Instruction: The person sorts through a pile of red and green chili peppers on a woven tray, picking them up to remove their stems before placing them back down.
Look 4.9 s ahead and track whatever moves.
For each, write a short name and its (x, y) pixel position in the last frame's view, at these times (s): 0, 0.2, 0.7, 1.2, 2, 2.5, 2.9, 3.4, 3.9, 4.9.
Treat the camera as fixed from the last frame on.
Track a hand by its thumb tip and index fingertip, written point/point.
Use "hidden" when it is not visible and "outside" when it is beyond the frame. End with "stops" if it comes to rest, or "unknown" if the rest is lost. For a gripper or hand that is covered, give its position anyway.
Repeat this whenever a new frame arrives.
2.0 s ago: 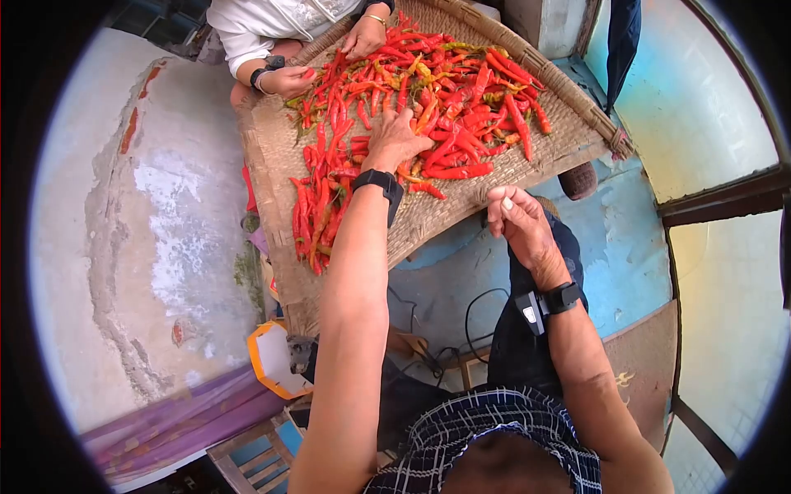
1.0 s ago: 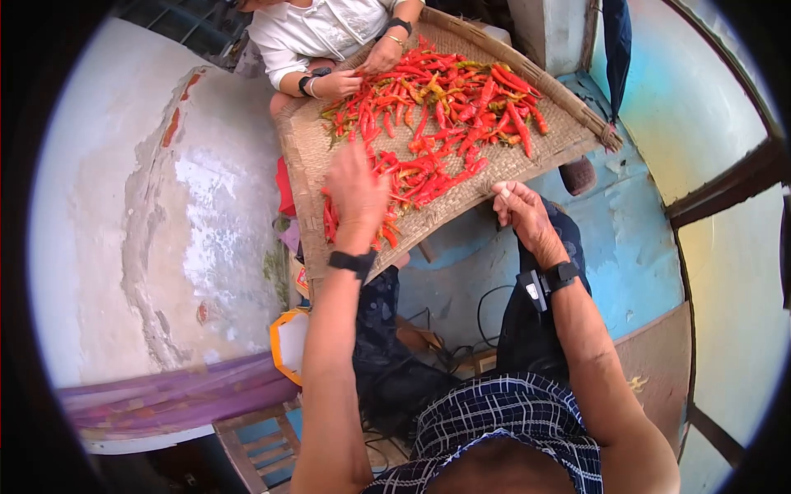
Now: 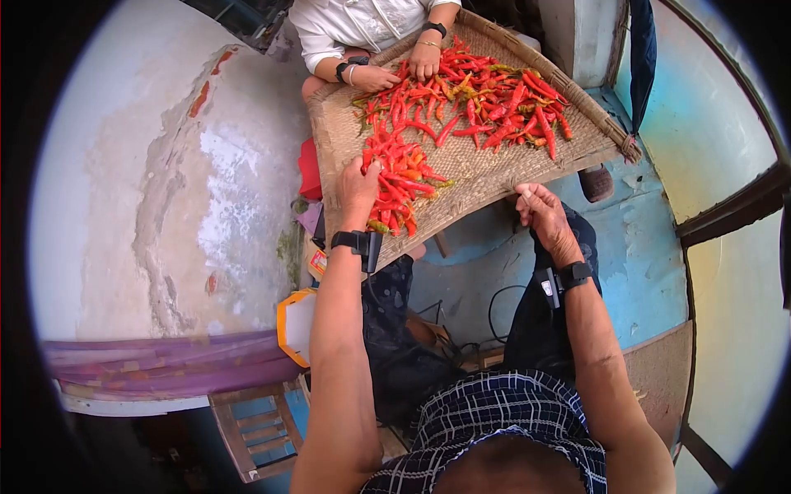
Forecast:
bunch of red chili peppers: (395, 185) (389, 187) (392, 187) (375, 171) stops
plump red chili pepper: hidden hidden hidden hidden hidden hidden hidden (423, 183) (407, 165) (393, 155)
left hand: (377, 163)/(367, 167) (359, 172)/(357, 180) (359, 190)/(362, 192) (378, 182)/(377, 180) (388, 192)/(383, 183) (416, 153)/(412, 139) (424, 206)/(428, 194) (419, 183)/(417, 177) (402, 154)/(406, 160) (402, 153)/(404, 158)
right hand: (526, 190)/(516, 191) (524, 190)/(515, 191) (518, 193)/(511, 198) (487, 213)/(486, 210) (450, 114)/(450, 123) (434, 154)/(442, 158) (454, 146)/(459, 136) (460, 117)/(460, 113) (455, 151)/(459, 146) (438, 152)/(437, 139)

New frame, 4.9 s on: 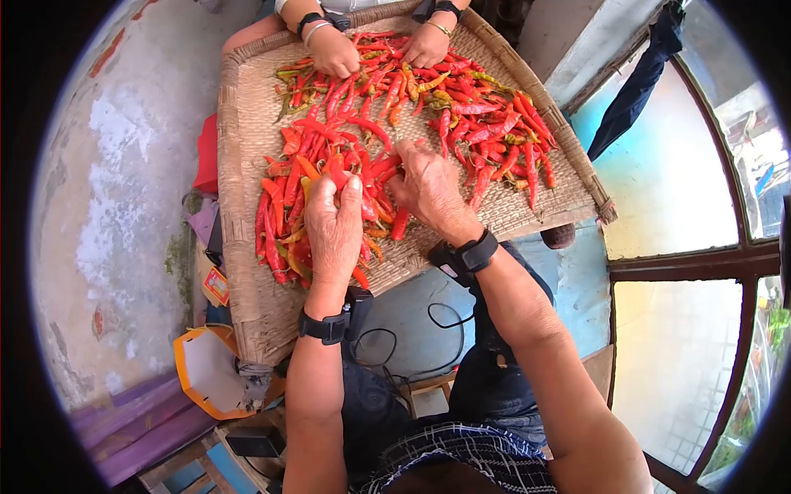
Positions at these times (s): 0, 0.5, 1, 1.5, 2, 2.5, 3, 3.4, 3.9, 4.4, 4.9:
plump red chili pepper: (339, 175) (352, 159) (426, 110) (470, 112) hidden hidden hidden hidden hidden hidden hidden
long pointed red chili pepper: hidden hidden (266, 162) (270, 161) (309, 153) (324, 158) (338, 170) (326, 175) (334, 172) (355, 155) (426, 145)
orange-red chili pepper: hidden hidden (339, 180) (342, 184) (370, 203) (382, 168) (430, 142) (430, 142) hidden hidden hidden
short red chili pepper: (400, 222) (400, 222) (400, 222) (400, 222) (400, 222) (400, 222) (400, 222) (400, 222) (398, 221) (422, 141) hidden
left hand: (356, 179)/(354, 184) (344, 195)/(335, 163) (309, 171)/(310, 169) (315, 173)/(316, 163) (344, 179)/(343, 168) (359, 188)/(349, 185) (369, 197)/(368, 191) (358, 191)/(358, 186) (362, 191)/(353, 188) (364, 189)/(355, 196) (379, 204)/(375, 200)
right hand: (398, 178)/(400, 159) (357, 197)/(339, 165) (453, 108)/(450, 106) (401, 189)/(406, 183) (391, 170)/(388, 165) (388, 186)/(388, 191) (376, 182)/(380, 197) (454, 130)/(451, 134) (398, 211)/(400, 185) (454, 138)/(449, 126) (431, 143)/(422, 150)

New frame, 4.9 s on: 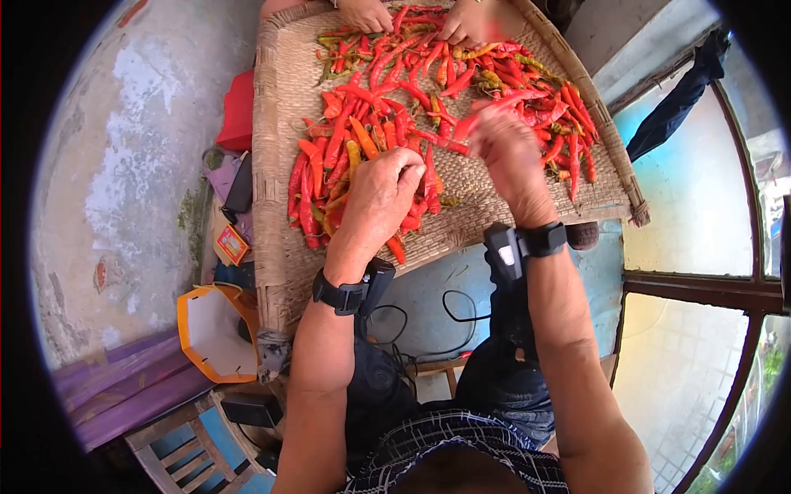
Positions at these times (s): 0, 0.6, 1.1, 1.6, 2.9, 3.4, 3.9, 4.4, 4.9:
curved red chili pepper: hidden hidden hidden hidden (425, 136) (446, 127) hidden hidden hidden
left hand: (425, 169)/(420, 165) (411, 164)/(405, 164) (414, 169)/(407, 167) (414, 174)/(406, 170) (431, 176)/(405, 143) (408, 164)/(403, 167) (412, 169)/(402, 168) (408, 167)/(397, 170) (400, 162)/(385, 171)
right hand: (486, 115)/(474, 121) (448, 148)/(460, 133) (494, 104)/(492, 106) (498, 92)/(491, 93) (424, 143)/(422, 136) (452, 130)/(449, 142) (435, 168)/(423, 153) (437, 170)/(450, 167) (474, 135)/(466, 138)

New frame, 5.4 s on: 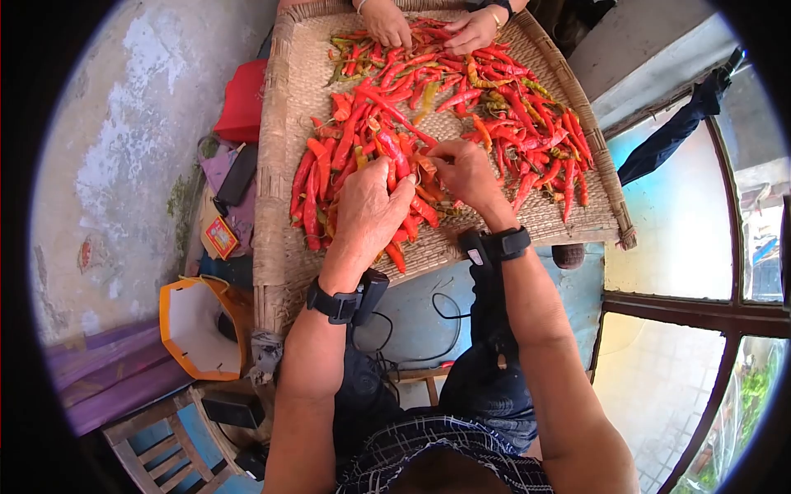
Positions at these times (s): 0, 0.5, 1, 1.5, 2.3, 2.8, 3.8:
glossy red chili pepper: (394, 153) (395, 156) (398, 155) (393, 159) (409, 189) hidden hidden
slender orange chili pepper: hidden hidden hidden hidden hidden (386, 139) (389, 179)
left hand: (412, 177)/(393, 183) (409, 178)/(394, 179) (415, 181)/(397, 185) (409, 179)/(392, 173) (426, 192)/(420, 178) (414, 172)/(411, 163) (364, 133)/(377, 140)
right hand: (430, 160)/(431, 152) (499, 161)/(505, 139) (504, 163)/(510, 143) (465, 177)/(467, 171) (493, 132)/(486, 142) (425, 171)/(417, 162) (473, 144)/(469, 147)

